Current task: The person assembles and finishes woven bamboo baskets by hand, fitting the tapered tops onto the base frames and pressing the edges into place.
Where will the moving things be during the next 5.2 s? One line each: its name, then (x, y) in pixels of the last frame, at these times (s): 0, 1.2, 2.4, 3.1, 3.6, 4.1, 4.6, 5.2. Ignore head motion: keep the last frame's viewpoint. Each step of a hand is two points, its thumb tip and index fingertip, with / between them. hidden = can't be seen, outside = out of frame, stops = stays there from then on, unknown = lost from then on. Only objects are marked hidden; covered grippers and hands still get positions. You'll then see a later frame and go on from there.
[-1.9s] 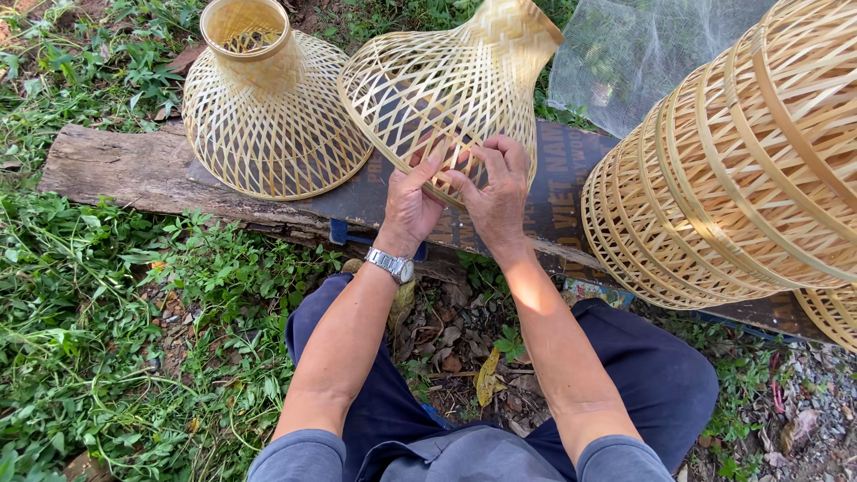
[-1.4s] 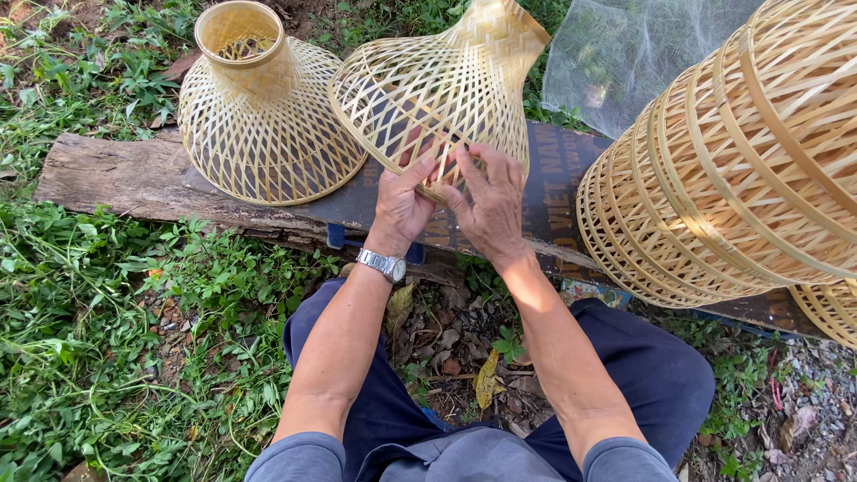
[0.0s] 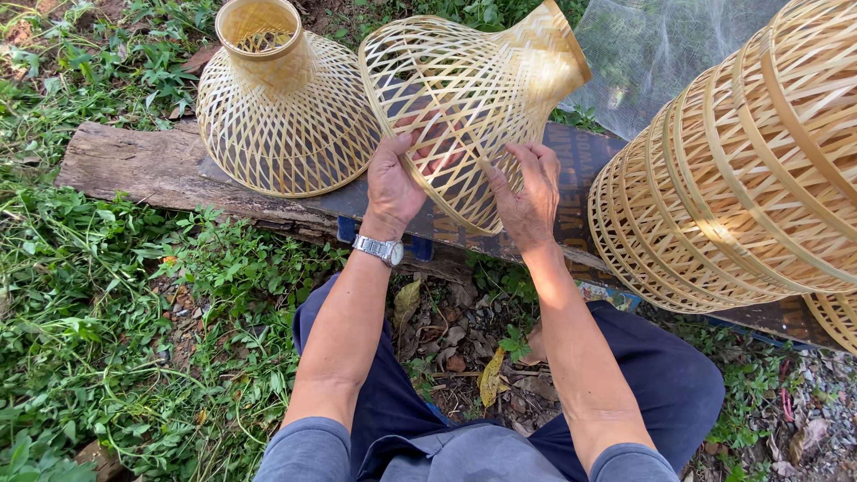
tapered woven bamboo basket top: (469, 107) (455, 103) (470, 102) (475, 101) (499, 109) (476, 104) stops
left hand: (407, 135)/(422, 109) (385, 125)/(415, 114) (409, 136)/(446, 127) (416, 141)/(442, 117) (443, 161)/(475, 149) (414, 134)/(456, 134) stops
right hand: (486, 169)/(509, 147) (470, 188)/(492, 158) (454, 180)/(472, 162) (461, 148)/(473, 119) (460, 141)/(483, 118) (469, 173)/(475, 153) (454, 166)/(468, 132) (454, 192)/(473, 147)

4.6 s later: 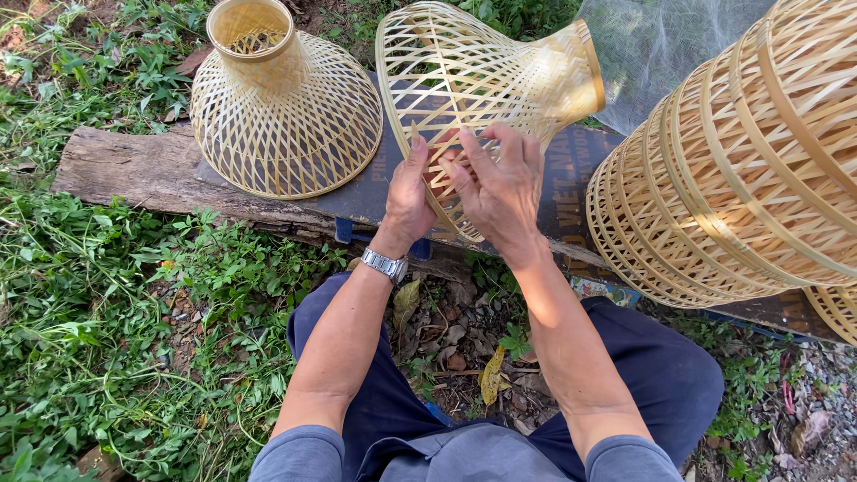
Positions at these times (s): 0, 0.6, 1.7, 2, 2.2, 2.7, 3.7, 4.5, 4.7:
tapered woven bamboo basket top: (479, 103) (474, 103) (459, 101) (454, 101) (444, 103) (457, 122) (455, 112) (465, 117) (466, 116)
left hand: (413, 140)/(455, 133) (410, 139)/(452, 135) (415, 145)/(439, 132) (410, 140)/(439, 132) (388, 128)/(416, 122) (343, 120)/(393, 104) (382, 133)/(426, 122) (390, 140)/(441, 137) (389, 140)/(440, 138)
right hand: (454, 166)/(468, 132) (454, 193)/(473, 146) (459, 181)/(481, 170) (466, 183)/(481, 170) (512, 158)/(533, 137) (531, 70)/(552, 56) (470, 187)/(489, 151) (457, 190)/(477, 181) (456, 191)/(476, 182)

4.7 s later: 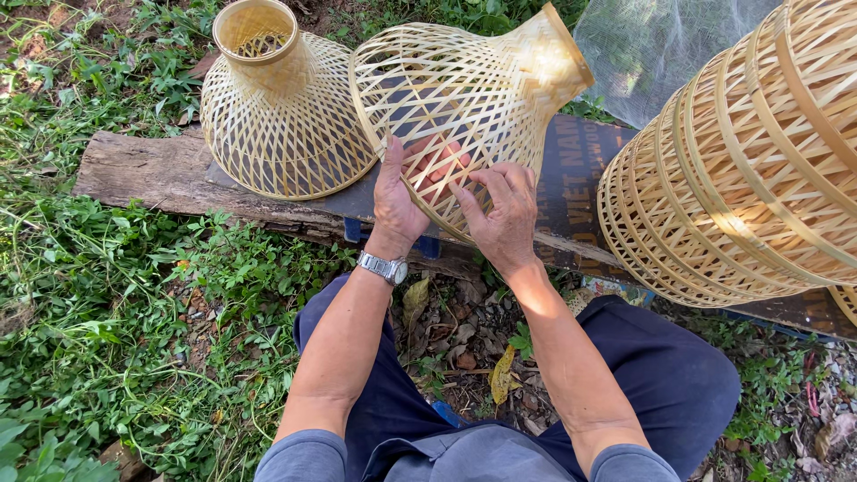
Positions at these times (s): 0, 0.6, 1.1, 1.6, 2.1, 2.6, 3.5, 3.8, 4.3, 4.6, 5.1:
tapered woven bamboo basket top: (462, 114) (460, 116) (471, 114) (470, 116) (478, 122) (465, 117) (462, 117) (469, 117) stops
left hand: (385, 140)/(437, 136) (389, 140)/(437, 138) (404, 144)/(450, 145) (400, 146)/(444, 141) (409, 149)/(456, 152) (392, 136)/(437, 135) (365, 124)/(418, 111) (374, 129)/(430, 119) (384, 134)/(429, 118) (379, 132)/(427, 117) (350, 123)/(414, 111)
right hand: (454, 190)/(473, 180) (453, 189)/(471, 173) (440, 156)/(453, 138) (433, 160)/(444, 138) (413, 116)/(435, 73) (491, 155)/(498, 141) (474, 203)/(486, 187) (463, 188)/(478, 161) (431, 171)/(454, 144) (437, 172)/(453, 142) (567, 63)/(575, 76)

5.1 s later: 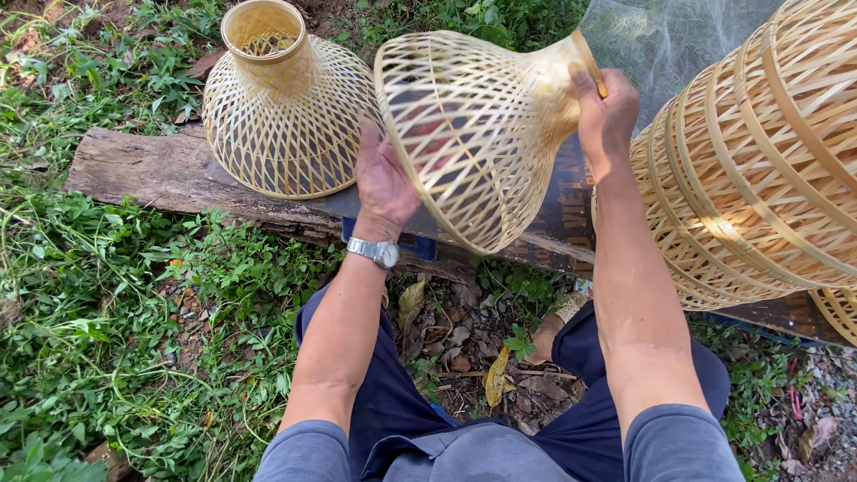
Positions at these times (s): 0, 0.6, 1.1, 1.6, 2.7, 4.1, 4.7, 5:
tapered woven bamboo basket top: (479, 126) (477, 118) (476, 117) (474, 118) (483, 120) (478, 129) (461, 112) (461, 115)
left hand: (361, 124)/(424, 114) (398, 133)/(449, 125) (398, 136)/(448, 130) (396, 137)/(442, 135) (411, 132)/(436, 111) (392, 125)/(426, 118) (390, 128)/(429, 111) (388, 130)/(426, 117)
right hand: (572, 72)/(579, 85) (463, 183)/(485, 164) (457, 184)/(478, 167) (452, 190)/(474, 168) (503, 166)/(520, 144) (555, 95)/(595, 53) (471, 174)/(483, 159) (458, 179)/(476, 161)

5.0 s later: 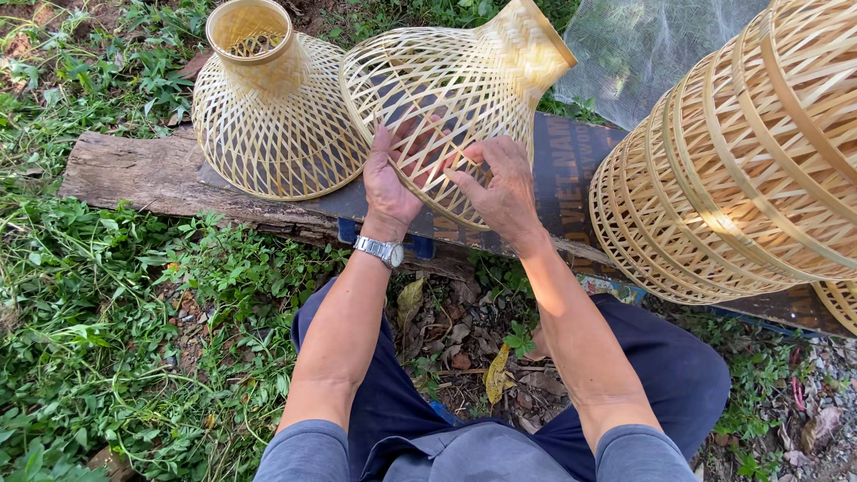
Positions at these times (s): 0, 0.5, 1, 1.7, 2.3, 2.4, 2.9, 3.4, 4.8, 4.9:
left hand: (378, 126)/(417, 112) (369, 120)/(413, 110) (399, 129)/(426, 109) (384, 127)/(421, 110) (384, 127)/(421, 111) (385, 127)/(421, 112) (383, 129)/(418, 114) (380, 125)/(406, 106) (367, 128)/(401, 112) (365, 128)/(400, 112)
right hand: (451, 175)/(469, 157) (497, 136)/(514, 110) (532, 71)/(577, 26) (455, 175)/(466, 159) (461, 148)/(467, 146) (461, 145)/(468, 146) (457, 145)/(469, 148) (485, 156)/(495, 143) (445, 188)/(459, 172) (445, 189)/(458, 173)

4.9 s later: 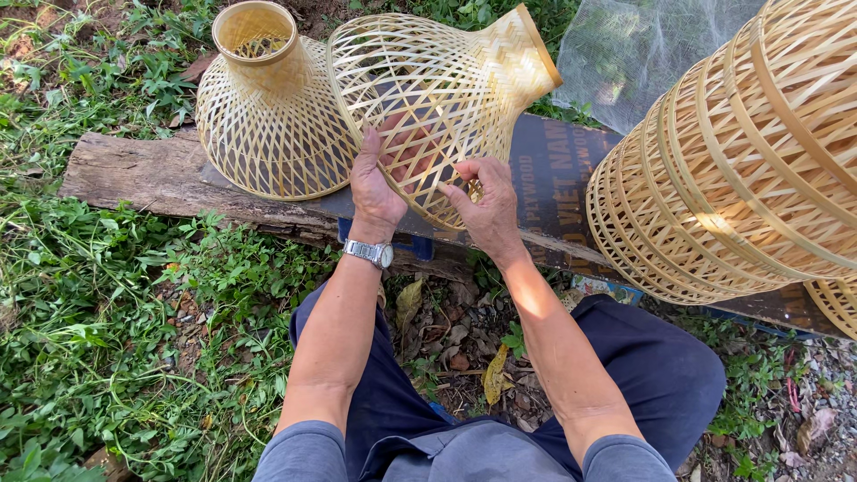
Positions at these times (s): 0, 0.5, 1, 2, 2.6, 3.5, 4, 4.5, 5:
tapered woven bamboo basket top: (439, 104) (437, 107) (434, 109) (432, 109) (437, 120) (486, 126) (492, 132) stops
left hand: (365, 130)/(399, 115) (363, 129)/(398, 115) (355, 127)/(392, 110) (376, 134)/(398, 112) (348, 122)/(386, 104) (404, 136)/(441, 122) (426, 153)/(463, 135) (431, 157)/(468, 145) (430, 157)/(470, 148)
right hand: (444, 190)/(457, 175) (442, 192)/(454, 156) (444, 187)/(466, 166) (449, 186)/(477, 151) (501, 132)/(529, 96) (547, 67)/(560, 46) (464, 195)/(506, 165) (452, 193)/(498, 167) (454, 197)/(497, 162)

